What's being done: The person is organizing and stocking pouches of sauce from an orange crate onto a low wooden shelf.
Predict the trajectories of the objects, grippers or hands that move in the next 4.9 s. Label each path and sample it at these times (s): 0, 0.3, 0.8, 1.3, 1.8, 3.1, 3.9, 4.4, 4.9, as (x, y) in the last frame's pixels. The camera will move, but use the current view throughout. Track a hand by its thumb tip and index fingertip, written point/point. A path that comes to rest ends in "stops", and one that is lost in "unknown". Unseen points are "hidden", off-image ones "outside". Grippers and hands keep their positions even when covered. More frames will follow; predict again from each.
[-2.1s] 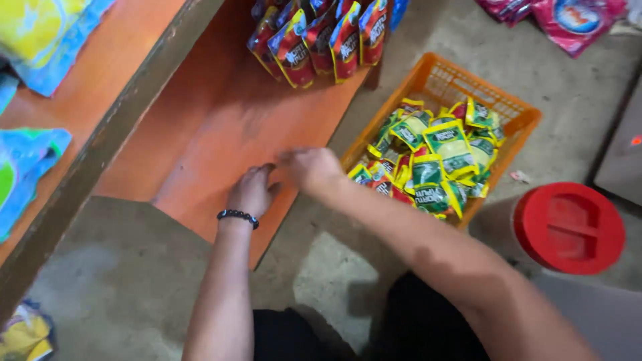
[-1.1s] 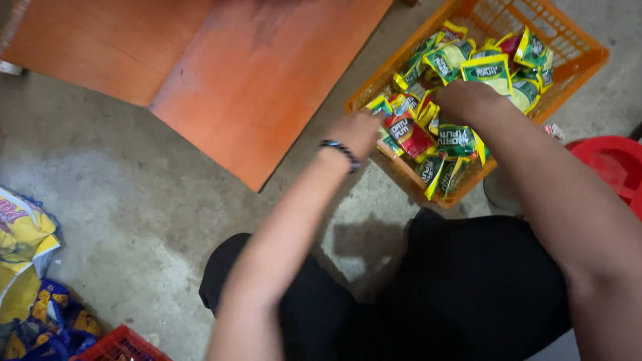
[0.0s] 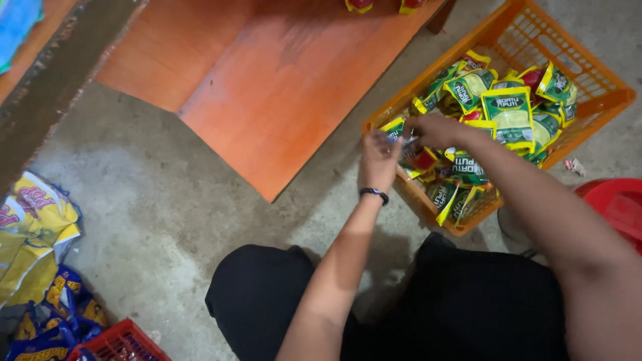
red Datu Puti sauce pouch: (417, 153) (409, 124) (410, 127) (375, 78) (374, 65) (335, 52) (340, 35) (349, 0) outside
left hand: (403, 140)/(381, 131) (409, 133)/(403, 111) (399, 111)/(410, 112) (385, 101)/(369, 78) (378, 102)/(371, 86) (334, 78)/(323, 75) (341, 64)/(330, 64) (347, 34)/(339, 34) (348, 27)/(339, 30)
right hand: (412, 147)/(408, 134) (422, 108)/(413, 102) (417, 85)/(420, 89) (401, 119)/(388, 109) (395, 102)/(386, 79) (342, 84)/(345, 53) (348, 66)/(360, 31) (354, 42)/outside (364, 29)/outside

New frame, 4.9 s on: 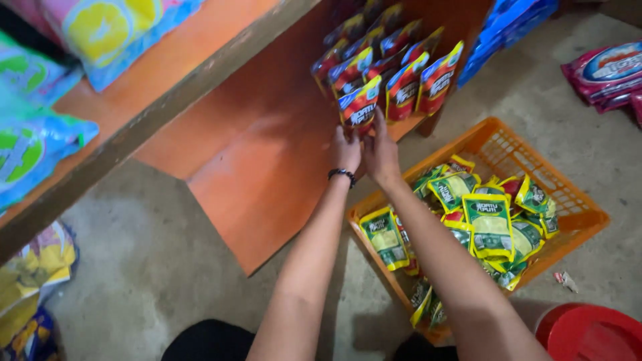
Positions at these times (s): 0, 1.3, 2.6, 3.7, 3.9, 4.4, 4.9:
red Datu Puti sauce pouch: hidden hidden hidden (427, 236) (424, 239) (409, 199) (374, 199)
left hand: (356, 129)/(349, 129) (360, 127)/(351, 129) (368, 132)/(352, 121) (429, 249)/(424, 243) (427, 248)/(424, 242) (384, 205)/(376, 197) (402, 214)/(364, 185)
right hand: (368, 136)/(382, 104) (364, 149)/(369, 116) (372, 153)/(375, 116) (434, 225)/(432, 220) (429, 238)/(423, 229) (422, 199)/(420, 190) (373, 196)/(376, 179)

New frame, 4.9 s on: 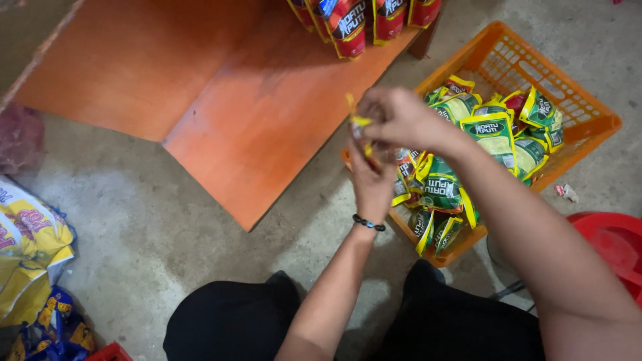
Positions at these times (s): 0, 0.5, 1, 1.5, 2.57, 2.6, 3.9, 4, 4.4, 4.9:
red Datu Puti sauce pouch: (365, 135) (341, 154) (312, 137) (337, 118) (324, 112) (324, 110) (315, 112) stops
left hand: (397, 148)/(354, 122) (329, 147)/(348, 137) (327, 146)/(319, 127) (322, 141)/(294, 126) (325, 144)/(320, 126) (323, 144)/(319, 125) (311, 146)/(308, 128) stops
right hand: (364, 132)/(364, 112) (357, 182)/(337, 134) (366, 154)/(347, 106) (351, 147)/(345, 128) (362, 127)/(363, 124) (362, 126)/(363, 124) (351, 125)/(348, 124) stops

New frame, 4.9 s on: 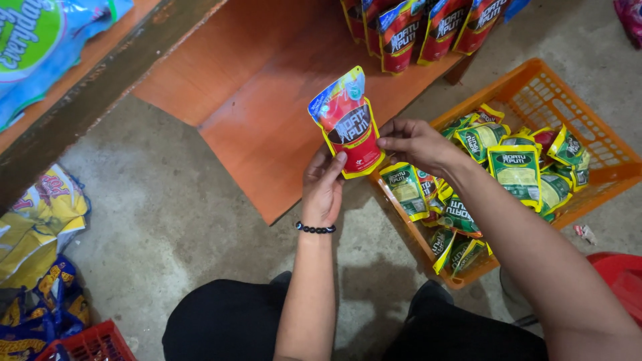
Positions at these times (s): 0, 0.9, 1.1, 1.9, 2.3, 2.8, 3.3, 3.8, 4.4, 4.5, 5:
left hand: (340, 157)/(337, 139) (340, 156)/(338, 139) (339, 156)/(337, 138) (339, 159)/(338, 143) (338, 159)/(336, 140) (335, 160)/(332, 145) (336, 159)/(334, 147) (338, 145)/(329, 132) (322, 121)/(321, 114) (321, 119)/(322, 115) (281, 120)/(305, 107)
right hand: (380, 141)/(377, 139) (380, 141)/(376, 139) (380, 141)/(377, 139) (374, 146)/(365, 134) (374, 151)/(364, 135) (370, 156)/(362, 138) (364, 154)/(358, 133) (356, 139)/(356, 109) (357, 103)/(357, 89) (360, 94)/(356, 91) (367, 84)/(363, 79)

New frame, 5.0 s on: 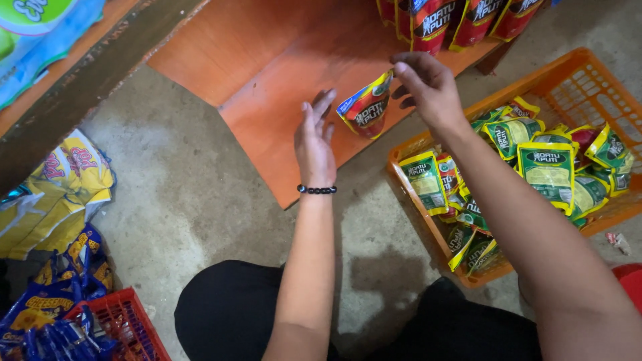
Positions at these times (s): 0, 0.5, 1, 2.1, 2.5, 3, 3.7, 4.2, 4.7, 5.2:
red Datu Puti sauce pouch: (367, 108) (365, 110) (367, 110) (442, 44) (444, 45) (453, 39) (455, 43) (465, 42) stops
green Datu Puti vinegar pouch: (483, 212) (483, 212) (483, 212) (483, 212) (483, 212) (483, 212) (483, 212) (483, 212) (483, 212) (519, 157)
left hand: (304, 106)/(329, 94) (330, 126)/(315, 112) (364, 136)/(355, 127) (432, 73)/(419, 65) (430, 77)/(419, 71) (435, 73)/(425, 66) (433, 82)/(414, 71) (407, 139)/(399, 123) (434, 195)/(426, 172) (438, 197)/(435, 182)
right hand: (396, 70)/(392, 65) (404, 106)/(400, 93) (374, 139)/(384, 107) (438, 72)/(465, 37) (439, 74)/(466, 43) (444, 75)/(473, 41) (439, 92)/(469, 63) (480, 115)/(475, 101) (465, 185)/(457, 172) (557, 141)/(566, 126)

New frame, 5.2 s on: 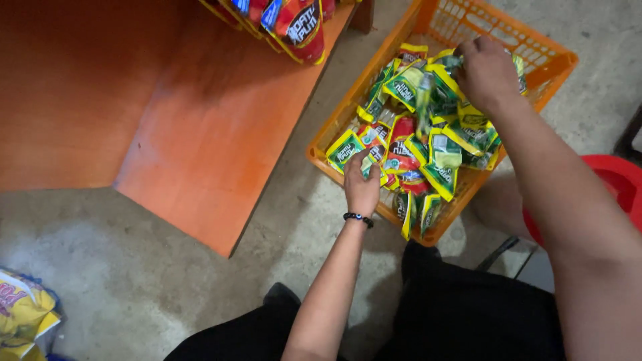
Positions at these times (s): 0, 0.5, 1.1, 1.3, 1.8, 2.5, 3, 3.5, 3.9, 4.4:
red Datu Puti sauce pouch: (401, 147) (412, 142) (399, 125) (374, 89) (337, 105) (274, 64) (275, 56) (278, 44) (230, 33) (335, 39)
green Datu Puti vinegar pouch: (431, 98) (441, 76) hidden hidden hidden hidden hidden hidden hidden hidden
left hand: (374, 165)/(366, 151) (404, 165)/(399, 167) (382, 123)/(357, 99) (390, 129)/(364, 83) (329, 82)/(342, 75) (277, 91)/(284, 68) (279, 105)/(281, 82) (287, 95)/(279, 64) (265, 100)/(269, 74) (289, 107)/(295, 68)
right hand: (457, 71)/(460, 52) (408, 173)/(390, 152) (408, 108)/(398, 95) (382, 73)/(374, 50) (333, 47)/(348, 48) (301, 47)/(287, 23) (302, 96)/(291, 55) (305, 93)/(296, 63) (328, 16)/(312, 52) (326, 40)/(302, 65)

